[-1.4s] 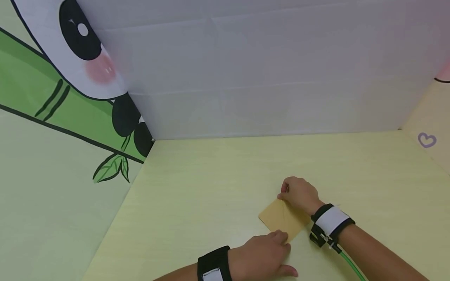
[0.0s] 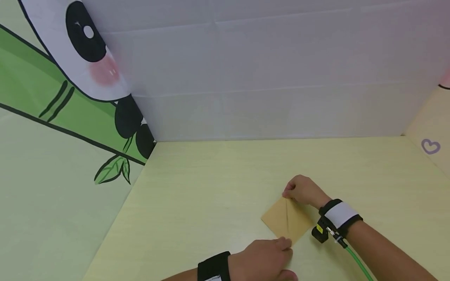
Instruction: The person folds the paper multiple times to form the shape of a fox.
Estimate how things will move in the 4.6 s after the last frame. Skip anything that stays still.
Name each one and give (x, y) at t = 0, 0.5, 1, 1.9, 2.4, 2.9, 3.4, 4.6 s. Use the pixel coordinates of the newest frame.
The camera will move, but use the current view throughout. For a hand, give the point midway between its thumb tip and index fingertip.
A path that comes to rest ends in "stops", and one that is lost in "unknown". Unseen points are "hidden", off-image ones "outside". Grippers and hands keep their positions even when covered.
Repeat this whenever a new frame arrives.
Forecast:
folded yellow paper: (288, 219) (287, 219) (285, 202) (284, 206) (295, 208) (301, 212) (296, 219) (292, 217)
left hand: (283, 271) (285, 273) (283, 254) (257, 221) (263, 207) (287, 227) (282, 232) (283, 234)
right hand: (278, 196) (276, 193) (276, 183) (287, 207) (299, 225) (299, 241) (299, 231) (296, 234)

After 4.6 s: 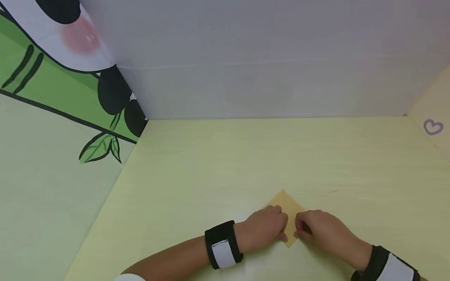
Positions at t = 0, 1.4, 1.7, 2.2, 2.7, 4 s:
left hand: (275, 234) (274, 242) (274, 242) (275, 242) (263, 232) unknown
right hand: (290, 236) (303, 230) (311, 222) (291, 234) (286, 244) unknown

